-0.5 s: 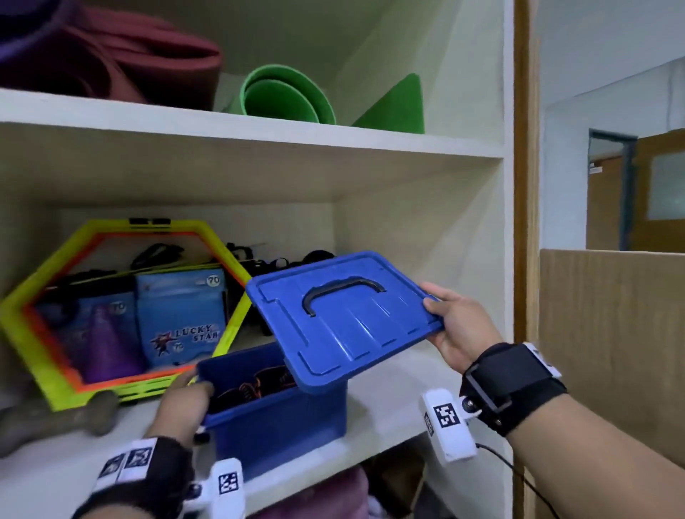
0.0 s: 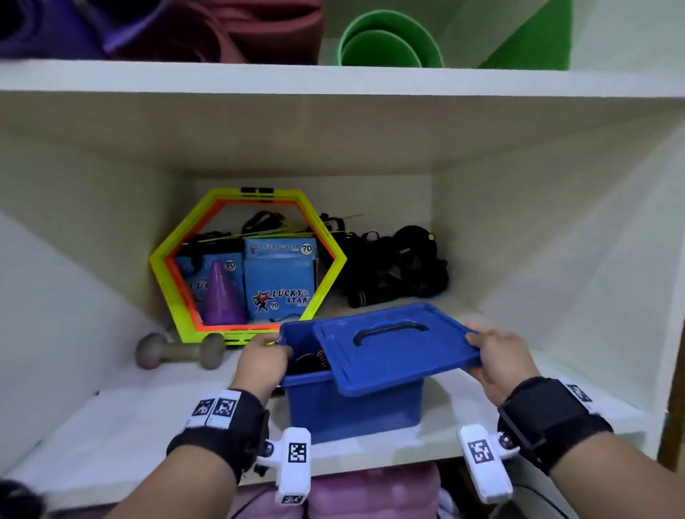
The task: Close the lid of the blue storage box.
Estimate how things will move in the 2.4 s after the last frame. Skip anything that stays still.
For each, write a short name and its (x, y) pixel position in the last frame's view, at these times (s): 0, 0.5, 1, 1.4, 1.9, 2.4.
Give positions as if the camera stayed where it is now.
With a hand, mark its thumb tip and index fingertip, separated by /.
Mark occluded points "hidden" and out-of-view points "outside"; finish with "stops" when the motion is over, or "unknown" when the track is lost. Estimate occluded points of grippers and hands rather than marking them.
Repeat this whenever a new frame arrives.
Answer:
blue plastic lid with black handle: (394, 342) (360, 340) (353, 340) (352, 343) stops
left hand: (289, 353)/(287, 339) (284, 339)/(291, 343) (281, 353)/(289, 348) (279, 354)/(276, 339) (273, 345)/(273, 340) (290, 349)/(288, 346)
right hand: (469, 340)/(463, 327) (414, 345)/(409, 338) (410, 347)/(410, 325) (427, 336)/(418, 340) (425, 335)/(417, 337) (418, 333)/(412, 336)

